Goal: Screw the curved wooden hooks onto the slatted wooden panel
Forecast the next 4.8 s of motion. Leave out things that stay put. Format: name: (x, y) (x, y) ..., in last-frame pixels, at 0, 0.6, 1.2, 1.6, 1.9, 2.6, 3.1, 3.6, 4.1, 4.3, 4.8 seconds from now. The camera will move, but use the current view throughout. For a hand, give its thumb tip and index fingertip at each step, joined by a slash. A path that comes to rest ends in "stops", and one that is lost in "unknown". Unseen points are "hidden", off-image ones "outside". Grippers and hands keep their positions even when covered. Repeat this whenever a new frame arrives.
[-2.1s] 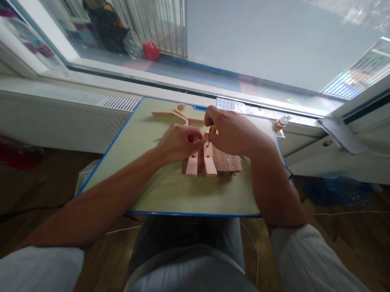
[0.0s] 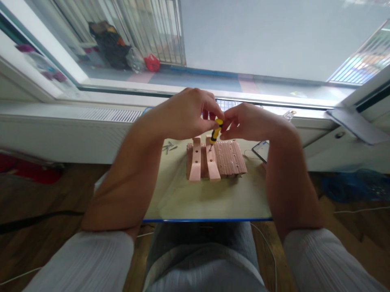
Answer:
yellow and black screwdriver: (216, 133) (214, 132) (213, 131) (213, 132) (213, 132) (212, 130) (213, 133) (210, 131) (207, 131) (210, 132) (212, 134)
left hand: (214, 126)/(221, 127) (217, 128)/(211, 122) (219, 125)/(211, 124) (214, 124)/(216, 124) (211, 125)/(220, 125) (216, 125)/(212, 125) (213, 126)/(220, 127) (213, 124)/(209, 123) (209, 124)/(202, 127) (213, 126)/(206, 128) (214, 126)/(218, 128)
right hand: (222, 138)/(219, 134) (215, 143)/(218, 141) (214, 143)/(216, 140) (217, 140)/(214, 137) (214, 141)/(213, 138) (208, 141)/(217, 134) (215, 142)/(212, 138) (209, 138)/(217, 136) (206, 138)/(210, 136) (208, 141)/(213, 138) (218, 135)/(220, 134)

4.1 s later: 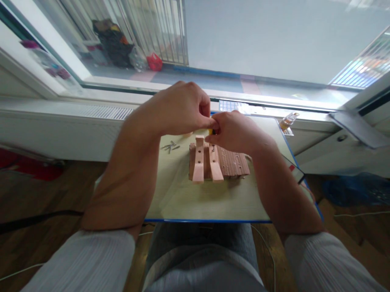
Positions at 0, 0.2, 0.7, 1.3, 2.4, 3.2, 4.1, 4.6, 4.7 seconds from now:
yellow and black screwdriver: (211, 131) (215, 132) (217, 134) (218, 134) (220, 135) (224, 133) stops
left hand: (214, 124)/(207, 126) (219, 126)/(211, 128) (219, 126)/(223, 128) (220, 125)/(218, 126) (218, 126)/(222, 124) (212, 149)/(213, 148) (215, 151)/(216, 149) (208, 161)/(218, 151) (207, 163)/(218, 151)
right hand: (210, 138)/(214, 136) (212, 141)/(217, 138) (222, 135)/(224, 135) (218, 138)/(221, 133) (224, 137)/(224, 134) (226, 134)/(224, 132) (225, 134)/(222, 131) stops

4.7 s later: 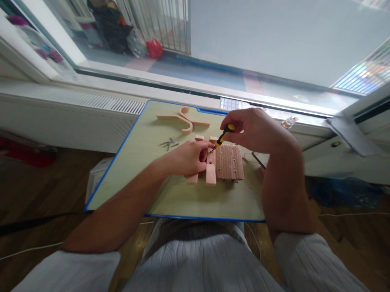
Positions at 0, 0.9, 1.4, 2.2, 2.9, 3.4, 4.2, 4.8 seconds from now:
left hand: (205, 164)/(216, 153) (213, 152)/(216, 148) (213, 150)/(218, 148) (214, 150)/(217, 150) (214, 150)/(218, 147) (210, 150)/(215, 148) (204, 151)/(205, 150) (203, 152)/(205, 151)
right hand: (227, 137)/(222, 133) (211, 131)/(228, 134) (228, 138)/(223, 131) (225, 138)/(230, 135) (221, 132)/(223, 130) (216, 127)/(232, 131) stops

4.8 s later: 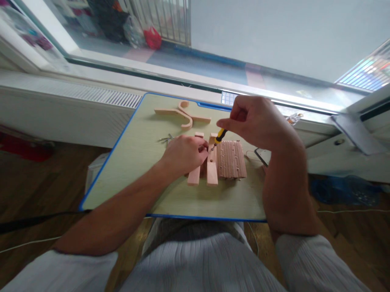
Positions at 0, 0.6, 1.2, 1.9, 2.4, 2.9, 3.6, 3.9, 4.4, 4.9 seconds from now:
left hand: (204, 149)/(206, 149) (215, 147)/(215, 145) (211, 149)/(215, 146) (207, 154)/(212, 149) (208, 153)/(212, 147) (206, 150)/(206, 150) (205, 152)/(205, 151) (206, 152)/(204, 153) (206, 154)/(205, 154) (209, 143)/(208, 141)
right hand: (221, 125)/(236, 125) (216, 123)/(233, 126) (228, 129)/(221, 126) (226, 129)/(228, 128) (219, 129)/(233, 128) (219, 129)/(232, 127) (221, 129)/(227, 127) (219, 127)/(228, 126) (220, 127)/(228, 125) (218, 124)/(230, 127)

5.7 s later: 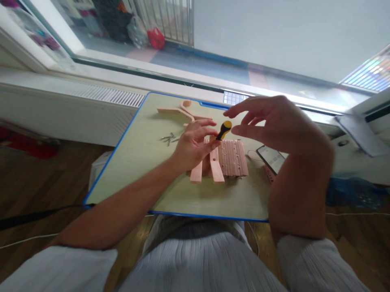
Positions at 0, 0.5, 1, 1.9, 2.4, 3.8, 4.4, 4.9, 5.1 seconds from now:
right hand: (231, 130)/(225, 120) (229, 129)/(228, 130) (224, 129)/(234, 130) (228, 129)/(229, 128) (233, 129)/(226, 120) (227, 128)/(222, 125) (218, 126)/(228, 127) (221, 129)/(213, 126) (222, 131)/(217, 127)

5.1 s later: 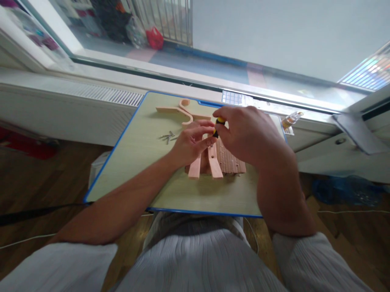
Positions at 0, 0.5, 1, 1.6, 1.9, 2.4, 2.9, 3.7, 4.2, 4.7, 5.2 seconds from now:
left hand: (219, 139)/(219, 135) (219, 146)/(215, 141) (219, 141)/(216, 135) (215, 139)/(216, 132) (209, 138)/(215, 132) (208, 139)/(216, 131) (213, 140)/(216, 131) (219, 141)/(218, 132) (219, 142)/(218, 133) (220, 142)/(219, 133) (219, 145)/(218, 134)
right hand: (220, 128)/(214, 125) (211, 122)/(215, 121) (208, 120)/(219, 124) (223, 127)/(216, 125) (223, 126)/(216, 125) (222, 126)/(215, 125) (218, 125)/(223, 125) (217, 126)/(211, 117) (216, 125)/(224, 125) (214, 125)/(219, 123) (226, 129)/(217, 126)

